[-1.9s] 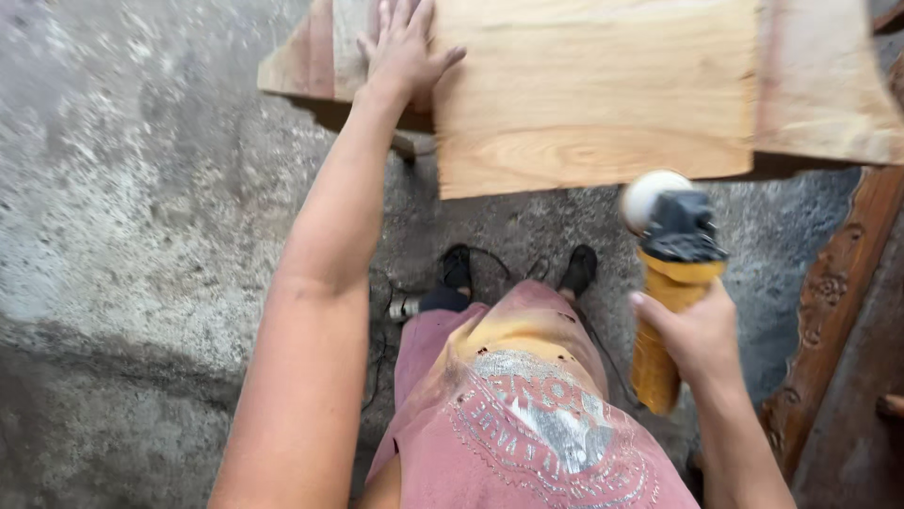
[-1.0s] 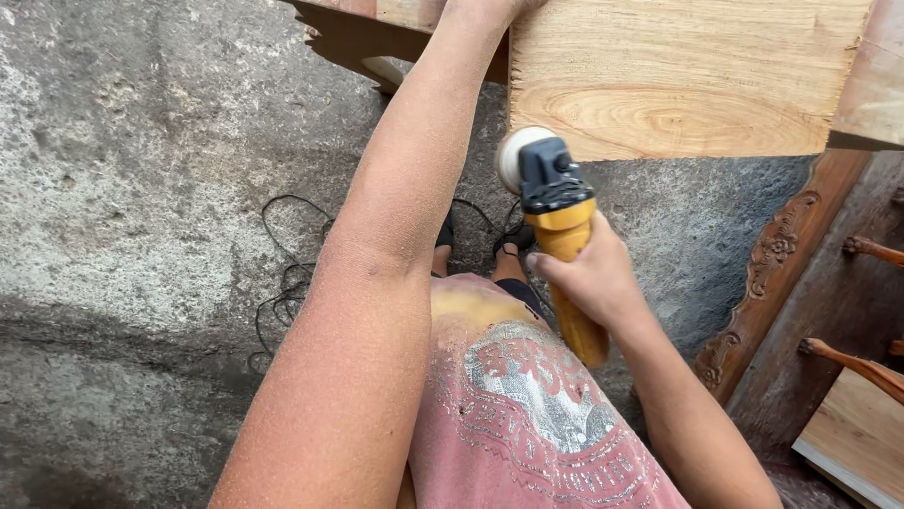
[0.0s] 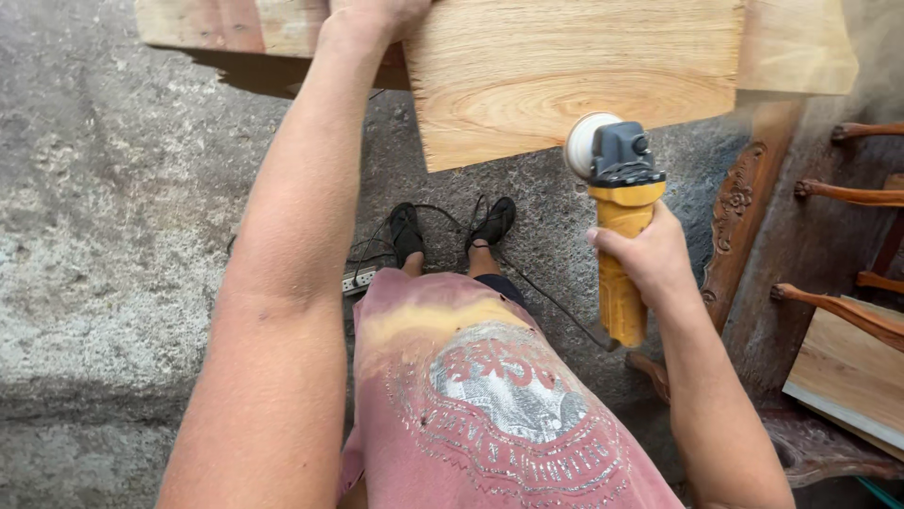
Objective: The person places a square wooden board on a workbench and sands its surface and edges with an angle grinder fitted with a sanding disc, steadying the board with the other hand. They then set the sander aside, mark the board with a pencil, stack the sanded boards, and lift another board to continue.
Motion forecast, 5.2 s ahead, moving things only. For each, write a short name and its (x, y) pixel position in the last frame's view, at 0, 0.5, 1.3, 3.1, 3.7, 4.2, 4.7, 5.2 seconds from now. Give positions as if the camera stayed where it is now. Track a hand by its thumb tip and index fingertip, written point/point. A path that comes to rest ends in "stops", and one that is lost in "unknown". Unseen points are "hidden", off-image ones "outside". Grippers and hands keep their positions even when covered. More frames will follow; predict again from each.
yellow and black angle grinder: (623, 221) (745, 184) (552, 206) (508, 169) (543, 175) (691, 177) (681, 169) (701, 180)
right hand: (592, 233)/(615, 205) (716, 181)/(727, 169) (521, 229)/(542, 189) (479, 198)/(500, 154) (519, 192)/(539, 154) (656, 173)/(670, 154) (658, 171)/(677, 154) (677, 176)/(697, 161)

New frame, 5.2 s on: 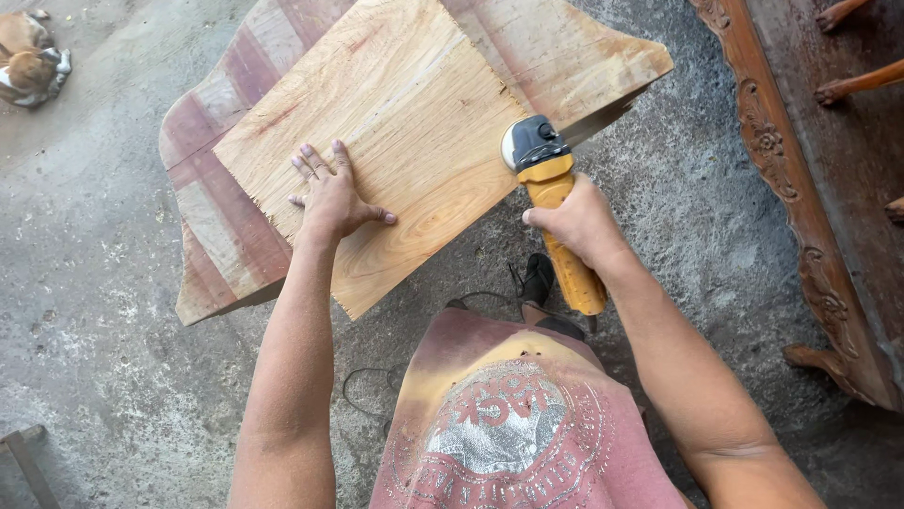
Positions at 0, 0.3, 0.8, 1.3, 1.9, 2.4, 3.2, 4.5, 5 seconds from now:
yellow and black angle grinder: (555, 206) (534, 230) (548, 241) (532, 216) (540, 184) (527, 157) (520, 191) (456, 175) (394, 269)
left hand: (399, 225)/(331, 141) (399, 225)/(330, 142) (400, 225)/(328, 142) (400, 226)/(328, 143) (401, 227)/(329, 142) (401, 226)/(330, 143) (403, 226)/(331, 143) (352, 296)/(339, 292) (375, 352)/(379, 279)
right hand: (524, 219)/(551, 191) (513, 242)/(536, 210) (525, 253)/(547, 215) (507, 232)/(531, 203) (508, 196)/(529, 166) (495, 166)/(513, 140) (494, 207)/(510, 181) (447, 210)/(445, 172) (410, 297)/(384, 270)

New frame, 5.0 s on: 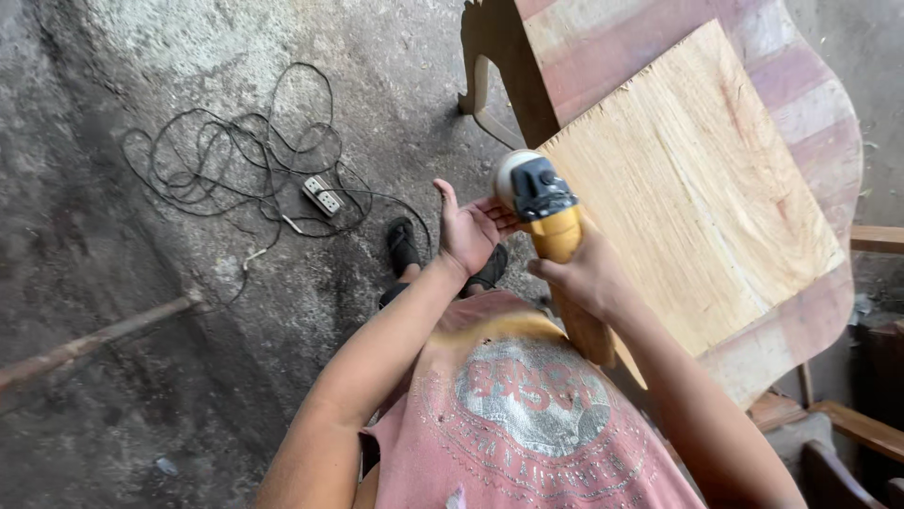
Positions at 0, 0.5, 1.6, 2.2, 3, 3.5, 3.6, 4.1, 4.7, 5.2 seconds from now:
yellow and black angle grinder: (558, 245) (627, 200) (652, 186) (742, 114) (757, 166) (766, 327) (733, 285) (784, 277) (776, 260) (726, 319)
left hand: (432, 182)/(515, 193) (436, 186)/(519, 200) (476, 186)/(523, 195) (514, 211)/(517, 201) (508, 208)/(507, 200) (595, 267)/(629, 200) (641, 317)/(688, 239) (730, 328)/(780, 243) (730, 326)/(778, 239) (662, 352)/(720, 284)
right hand: (530, 263)/(551, 227) (596, 209)/(612, 186) (621, 196)/(635, 175) (711, 118)/(726, 101) (738, 157)/(748, 161) (761, 300)/(761, 309) (732, 261)/(730, 269) (785, 247)/(779, 261) (777, 237)/(768, 255) (728, 290)/(708, 302)

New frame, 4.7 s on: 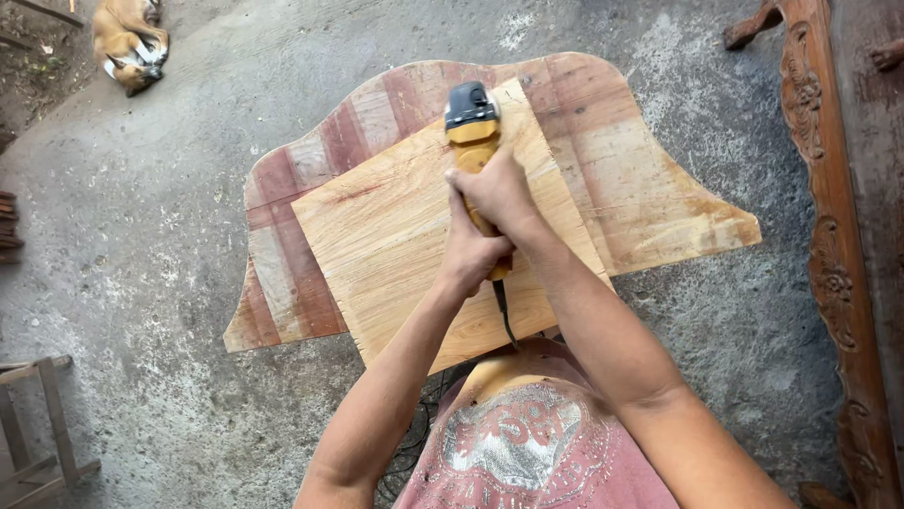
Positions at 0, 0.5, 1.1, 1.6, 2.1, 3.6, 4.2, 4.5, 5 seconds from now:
yellow and black angle grinder: (477, 170) (529, 216) (451, 337) (589, 315) (567, 374) (459, 380) (528, 325) (589, 310) (482, 344)
left hand: (522, 235)/(459, 166) (540, 296)/(496, 215) (495, 401)/(434, 344) (622, 394)/(552, 310) (617, 457)/(550, 384) (521, 430)/(457, 388) (590, 387)/(500, 338) (649, 384)/(561, 319) (536, 411)/(470, 352)
right hand: (456, 168)/(483, 158) (500, 213)/(519, 218) (433, 343)/(458, 321) (558, 316)/(575, 306) (544, 381)/(573, 352) (443, 403)/(452, 372) (509, 338)/(518, 319) (568, 322)/(579, 300) (461, 358)/(473, 333)

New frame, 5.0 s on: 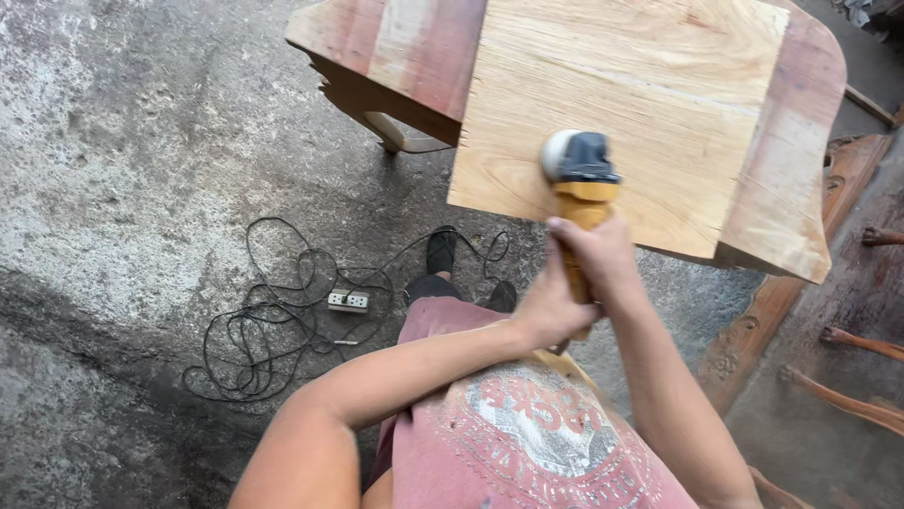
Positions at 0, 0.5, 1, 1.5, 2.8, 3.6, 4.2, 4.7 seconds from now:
yellow and black angle grinder: (582, 223) (588, 216) (666, 242) (533, 165) (517, 145) (731, 208) (549, 133) (696, 184)
left hand: (601, 306)/(549, 226) (551, 280)/(527, 210) (474, 185)/(469, 178) (475, 193)/(471, 183) (476, 192)/(471, 182) (476, 184)/(469, 169) (484, 168)/(476, 159) (479, 170)/(474, 160)
right hand: (557, 222)/(570, 211) (562, 216)/(580, 198) (640, 233)/(654, 224) (506, 170)/(527, 149) (495, 152)/(514, 130) (703, 190)/(713, 193) (524, 139)/(544, 124) (672, 177)/(686, 170)

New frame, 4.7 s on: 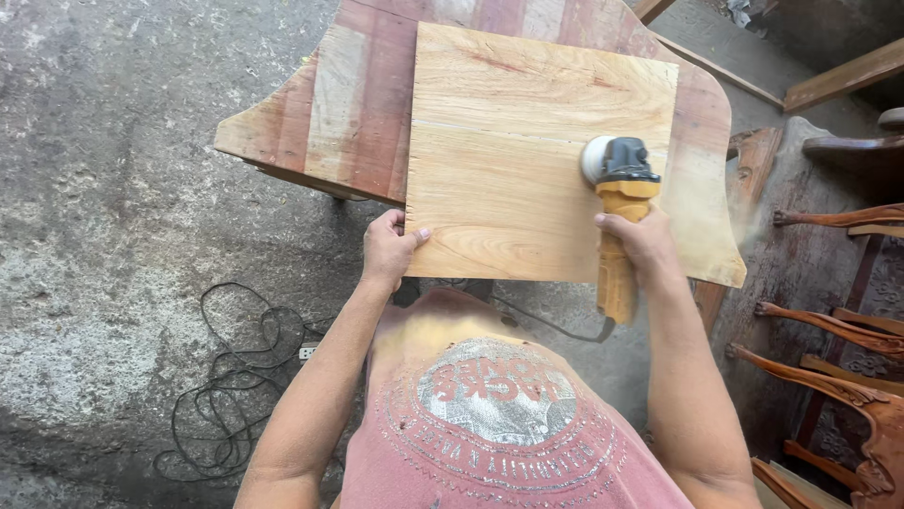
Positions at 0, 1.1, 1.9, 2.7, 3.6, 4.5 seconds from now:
yellow and black angle grinder: (621, 222) (499, 225) (490, 211) (480, 207) (520, 179) (482, 143)
left hand: (427, 231)/(421, 221) (429, 252)/(427, 242) (429, 249)/(427, 242) (442, 225)/(430, 217) (431, 229)/(424, 221) (425, 162)/(412, 147)
right hand: (601, 220)/(612, 208) (471, 233)/(485, 206) (459, 219)/(473, 196) (461, 223)/(469, 193) (494, 185)/(505, 166) (459, 148)/(473, 135)

